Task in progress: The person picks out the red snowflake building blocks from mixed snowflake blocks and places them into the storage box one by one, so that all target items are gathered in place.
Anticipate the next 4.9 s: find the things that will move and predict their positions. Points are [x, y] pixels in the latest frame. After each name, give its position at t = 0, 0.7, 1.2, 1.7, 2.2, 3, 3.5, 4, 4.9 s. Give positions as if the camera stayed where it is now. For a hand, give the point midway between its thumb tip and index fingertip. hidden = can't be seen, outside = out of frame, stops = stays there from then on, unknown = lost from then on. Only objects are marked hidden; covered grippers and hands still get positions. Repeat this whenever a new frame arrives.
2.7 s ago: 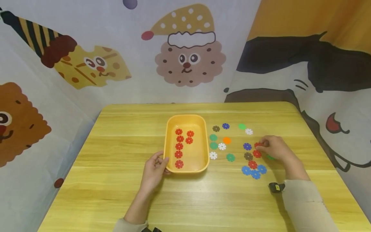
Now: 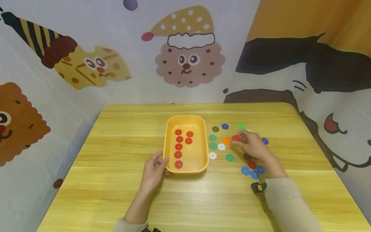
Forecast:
red snowflake block: [236, 139] [224, 138] [214, 137] [203, 137] [195, 138] [188, 148] stops
right hand: [235, 140] [223, 139] [213, 138] [203, 139] [194, 139] [187, 144] [198, 132] [208, 134] [227, 141]

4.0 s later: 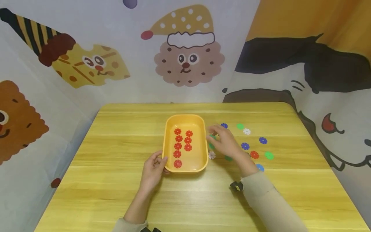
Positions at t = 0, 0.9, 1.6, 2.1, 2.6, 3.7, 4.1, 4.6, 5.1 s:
red snowflake block: [254, 155] [254, 155] [254, 155] [254, 155] [255, 154] [257, 149] [253, 146] [241, 142] [231, 141]
right hand: [208, 133] [226, 141] [240, 141] [249, 143] [255, 152] [255, 151] [251, 148] [240, 143] [229, 142]

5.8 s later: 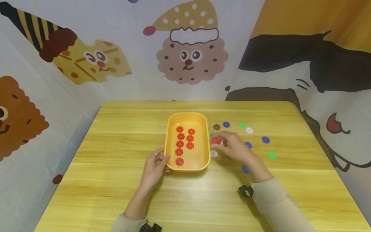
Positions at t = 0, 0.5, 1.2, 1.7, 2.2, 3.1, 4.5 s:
red snowflake block: [215, 141] [204, 142] [193, 144] [190, 148] [190, 154] stops
right hand: [213, 142] [202, 144] [191, 146] [189, 152] [189, 151] [208, 138] [235, 144]

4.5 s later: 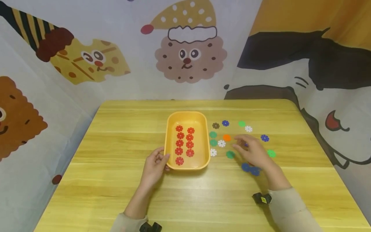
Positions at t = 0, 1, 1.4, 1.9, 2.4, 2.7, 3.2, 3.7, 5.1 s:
red snowflake block: [252, 162] [252, 162] [252, 160] [253, 159] [254, 158] [254, 158] [249, 151] [233, 148] [192, 151]
right hand: [235, 143] [248, 158] [251, 159] [254, 162] [255, 162] [254, 161] [247, 153] [231, 151] [191, 153]

